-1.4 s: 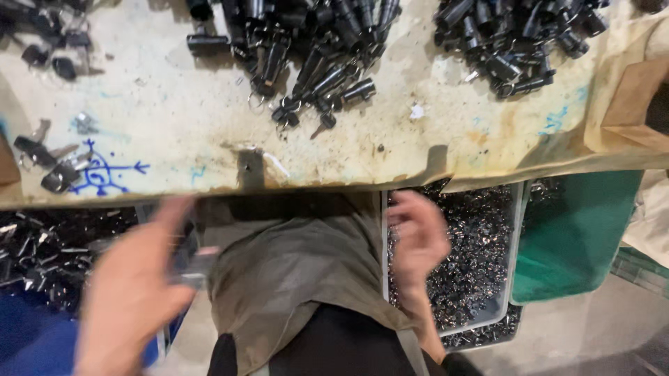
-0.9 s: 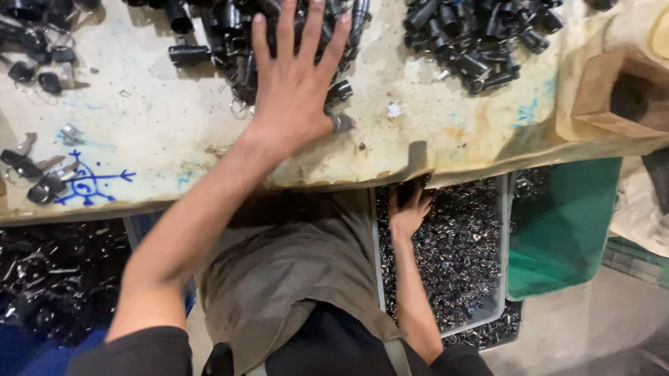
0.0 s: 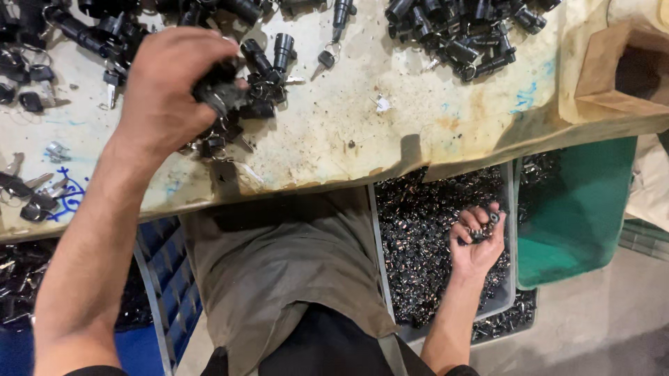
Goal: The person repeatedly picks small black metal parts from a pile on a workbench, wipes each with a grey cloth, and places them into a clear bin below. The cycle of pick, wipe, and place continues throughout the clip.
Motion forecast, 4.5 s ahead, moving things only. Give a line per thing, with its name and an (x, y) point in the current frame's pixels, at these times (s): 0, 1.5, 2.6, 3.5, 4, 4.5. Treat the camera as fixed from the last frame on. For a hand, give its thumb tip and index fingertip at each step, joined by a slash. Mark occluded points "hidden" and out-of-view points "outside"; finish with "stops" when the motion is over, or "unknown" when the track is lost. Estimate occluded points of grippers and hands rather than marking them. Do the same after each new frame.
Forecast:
handful of small black switch caps: (482, 227) hidden (335, 251) (351, 232) (350, 234) hidden
bunch of black lock barrels with keys: (222, 99) (175, 104) stops
black lock barrel with keys: (217, 77) (313, 258) hidden hidden hidden hidden
black lock barrel with keys: (257, 109) (257, 109) (257, 109) (264, 116) (263, 228) hidden
left hand: (229, 87)/(232, 50) (317, 278)/(328, 194) (299, 281)/(309, 199) (250, 136)/(255, 99) (299, 240)/(290, 208) (304, 275)/(326, 189)
right hand: (507, 209)/(499, 202) (317, 262)/(325, 250) (309, 252)/(313, 251) (361, 196)/(330, 197) (362, 218)/(354, 206) (314, 254)/(313, 242)

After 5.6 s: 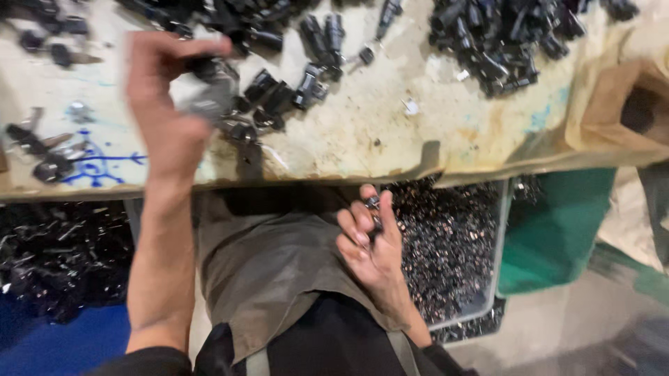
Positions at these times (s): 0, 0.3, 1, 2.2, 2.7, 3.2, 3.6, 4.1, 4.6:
handful of small black switch caps: (374, 214) (364, 210) (334, 229) (341, 211) (355, 220) (353, 222) (334, 239) (340, 215) (345, 195)
black lock barrel with keys: (206, 69) (234, 198) (325, 230) hidden hidden hidden hidden hidden hidden
black lock barrel with keys: (278, 101) (278, 101) (278, 101) (278, 101) (203, 124) (315, 234) (321, 242) hidden hidden
left hand: (226, 80)/(206, 58) (276, 201)/(260, 185) (323, 255)/(344, 173) (253, 136)/(232, 105) (274, 145)/(257, 124) (342, 235)/(327, 221) (328, 264)/(335, 194) (277, 252)/(302, 173) (149, 293)/(72, 180)
right hand: (389, 192)/(368, 192) (379, 190)/(355, 174) (335, 234)/(341, 230) (356, 190)/(327, 185) (372, 209)/(359, 202) (359, 230)/(354, 218) (340, 238)/(343, 238) (301, 236)/(289, 227) (345, 159)/(322, 155)

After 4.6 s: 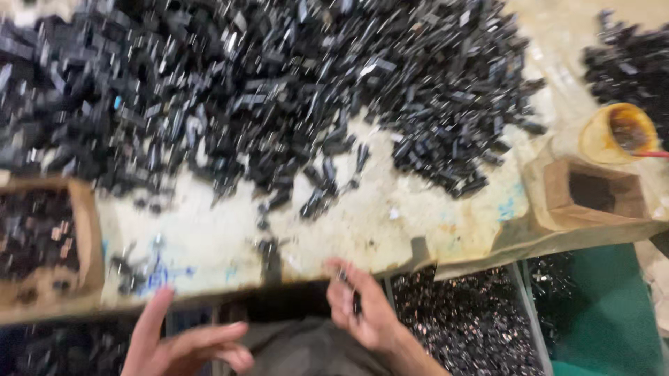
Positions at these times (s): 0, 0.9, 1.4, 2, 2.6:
handful of small black switch caps: (352, 295) (362, 291) (367, 303) (361, 306) (356, 308)
black lock barrel with keys: (278, 200) (239, 212) (310, 306) hidden hidden
left hand: (196, 375)/(159, 288) (246, 206)/(252, 198) (323, 316)/(325, 301) outside/(325, 292) (215, 222)/(187, 178)
right hand: (349, 263)/(330, 263) (372, 271)/(365, 272) (366, 301)/(372, 287) (320, 348)/(314, 338) (360, 286)/(346, 288)

